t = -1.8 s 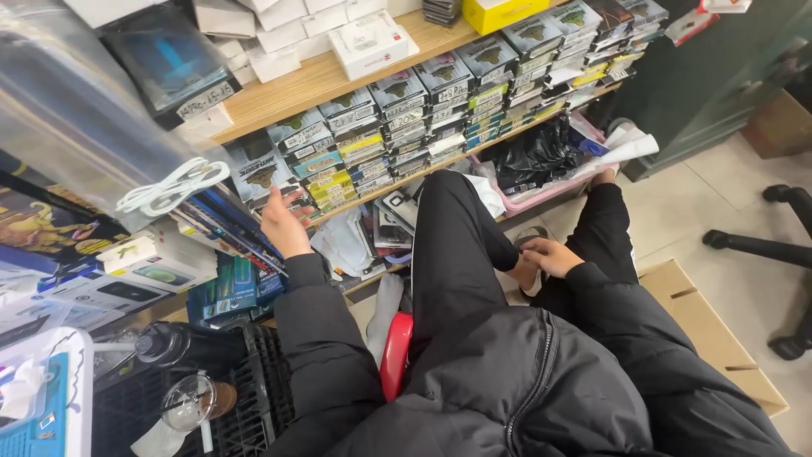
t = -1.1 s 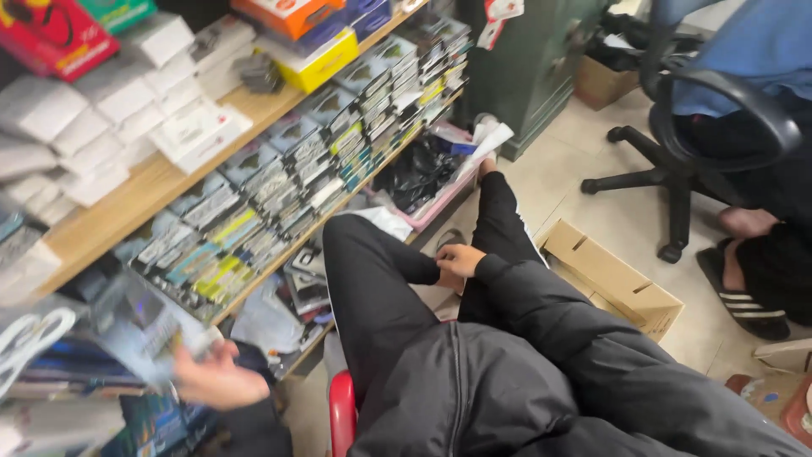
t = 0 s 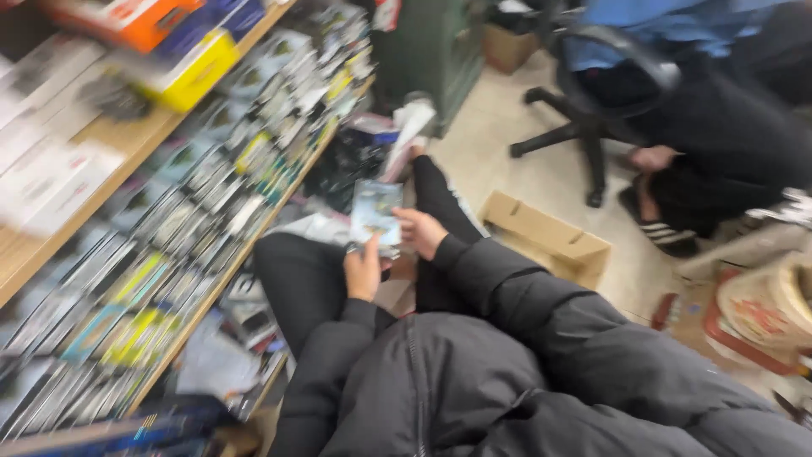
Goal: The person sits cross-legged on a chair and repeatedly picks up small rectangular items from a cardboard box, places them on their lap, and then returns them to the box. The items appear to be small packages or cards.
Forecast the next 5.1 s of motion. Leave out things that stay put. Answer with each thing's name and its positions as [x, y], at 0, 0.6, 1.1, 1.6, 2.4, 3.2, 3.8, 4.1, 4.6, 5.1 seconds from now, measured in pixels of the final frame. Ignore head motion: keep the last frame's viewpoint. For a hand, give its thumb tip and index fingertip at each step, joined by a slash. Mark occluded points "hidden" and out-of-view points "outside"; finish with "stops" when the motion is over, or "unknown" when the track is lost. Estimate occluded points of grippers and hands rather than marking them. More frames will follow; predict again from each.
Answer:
silver-blue printed screen protector package: [377, 216] [380, 206] [359, 214] [389, 189] [525, 230] [539, 286] hidden hidden hidden hidden
white paper sleeve: hidden hidden hidden [350, 240] [380, 271] [395, 279] [380, 265] [379, 264] [381, 258] [387, 259]
left hand: [377, 237]/[383, 249] [357, 248]/[354, 246] [340, 246]/[358, 251] [358, 236]/[350, 240] [377, 237]/[371, 245] [408, 267]/[408, 263] [386, 252]/[370, 248] [380, 251]/[364, 249] [363, 250]/[341, 233] [381, 247]/[371, 247]
right hand: [396, 205]/[389, 218] [394, 206]/[397, 210] [373, 226]/[379, 216] [403, 198]/[409, 201] [533, 239]/[534, 230] [548, 296]/[558, 285] [437, 178]/[434, 173] [386, 225]/[390, 226] [395, 217]/[393, 212] [396, 215]/[392, 225]

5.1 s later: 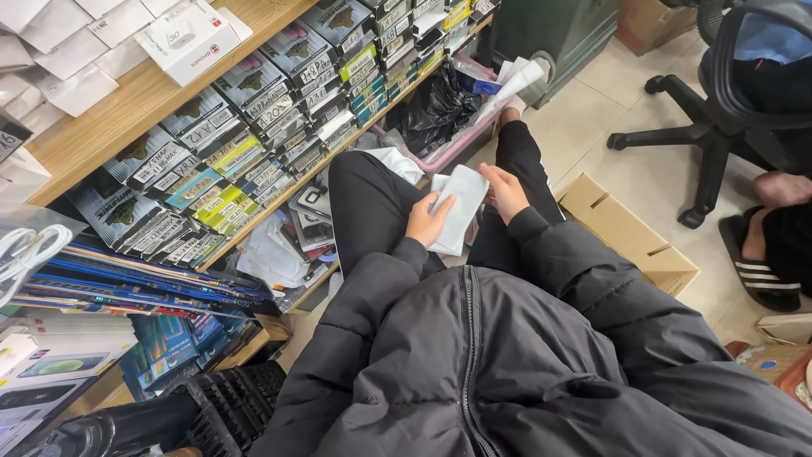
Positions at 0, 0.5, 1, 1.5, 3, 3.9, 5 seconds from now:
white paper sleeve: [457, 208] [461, 214] [461, 213] [452, 215] [447, 213] [441, 212] [438, 208]
black screen protector with gold logo: hidden [483, 176] [494, 168] [478, 170] [465, 173] [458, 169] [452, 165]
left hand: [456, 194]/[443, 192] [469, 196]/[453, 194] [461, 195]/[455, 195] [446, 186]/[441, 189] [447, 189]/[436, 188] [439, 185]/[427, 185] [431, 182]/[420, 183]
right hand: [481, 166]/[472, 176] [490, 163]/[487, 165] [506, 157]/[521, 160] [501, 157]/[500, 159] [458, 183]/[465, 148] [450, 203]/[439, 178] [456, 195]/[444, 187]

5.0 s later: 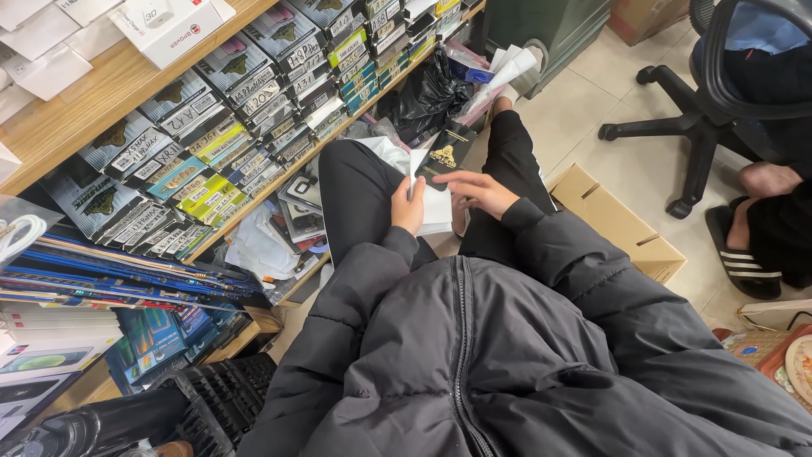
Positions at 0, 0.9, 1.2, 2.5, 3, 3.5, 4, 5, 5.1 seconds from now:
black screen protector with gold logo: [445, 155] [444, 155] [451, 160] [459, 165] [459, 165] [458, 165] [445, 159] stops
left hand: [424, 172]/[413, 173] [423, 175]/[412, 174] [433, 176]/[421, 175] [438, 179]/[427, 176] [441, 178]/[428, 177] [441, 177]/[427, 177] [424, 177]/[415, 176] stops
right hand: [449, 186]/[437, 177] [446, 196]/[431, 190] [458, 165]/[458, 145] [440, 195]/[429, 172] [457, 169]/[463, 140] [456, 169]/[461, 140] [443, 198]/[431, 174] [445, 206]/[424, 189] [447, 200]/[428, 186]

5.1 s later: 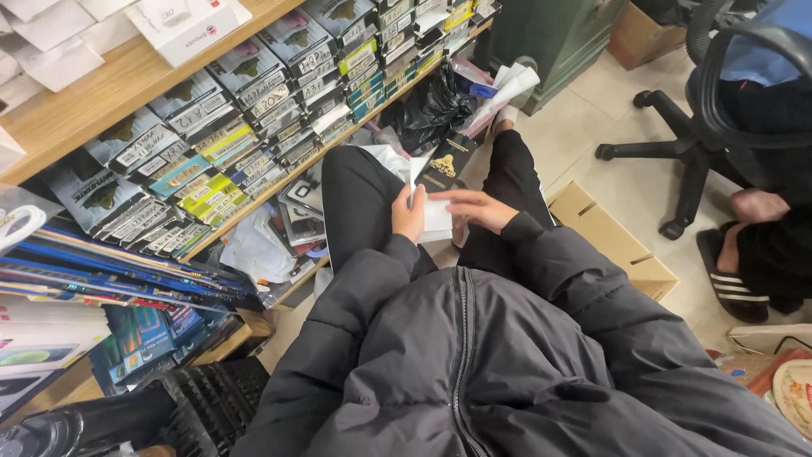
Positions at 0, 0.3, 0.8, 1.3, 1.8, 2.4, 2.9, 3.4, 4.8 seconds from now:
black screen protector with gold logo: [445, 164] [457, 167] [460, 172] [463, 173] [464, 175] [464, 172] [455, 167] [454, 168] [464, 171]
left hand: [422, 181]/[411, 181] [433, 179]/[421, 180] [437, 185]/[426, 183] [442, 186]/[429, 185] [443, 185]/[431, 183] [439, 185]/[428, 183] [428, 182]/[418, 179] [432, 179]/[419, 179] [438, 185]/[428, 182]
right hand: [448, 208]/[429, 194] [471, 169]/[473, 146] [442, 212]/[429, 180] [461, 176]/[468, 144] [461, 176]/[464, 147] [456, 191]/[449, 166] [444, 209]/[430, 184] [467, 172]/[477, 142] [449, 199]/[436, 177]

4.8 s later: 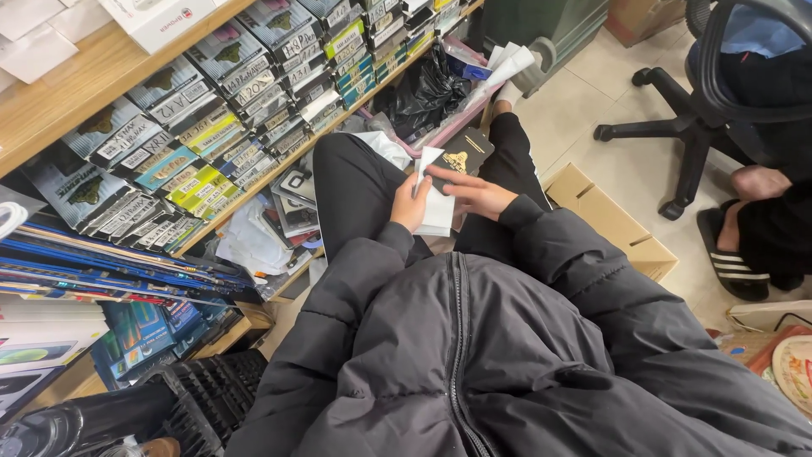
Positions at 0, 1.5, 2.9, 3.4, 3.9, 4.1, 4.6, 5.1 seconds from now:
black screen protector with gold logo: [459, 159] [457, 160] [440, 152] [440, 151] [456, 159] stops
left hand: [433, 174]/[423, 171] [429, 173]/[419, 172] [419, 167]/[407, 169] [418, 167]/[406, 167] [432, 173]/[421, 171] stops
right hand: [444, 187]/[431, 165] [443, 189]/[430, 168] [447, 176]/[445, 148] [445, 185]/[430, 172] [444, 185]/[438, 155] [443, 190]/[428, 165] [451, 171]/[457, 136] [450, 172]/[448, 143]

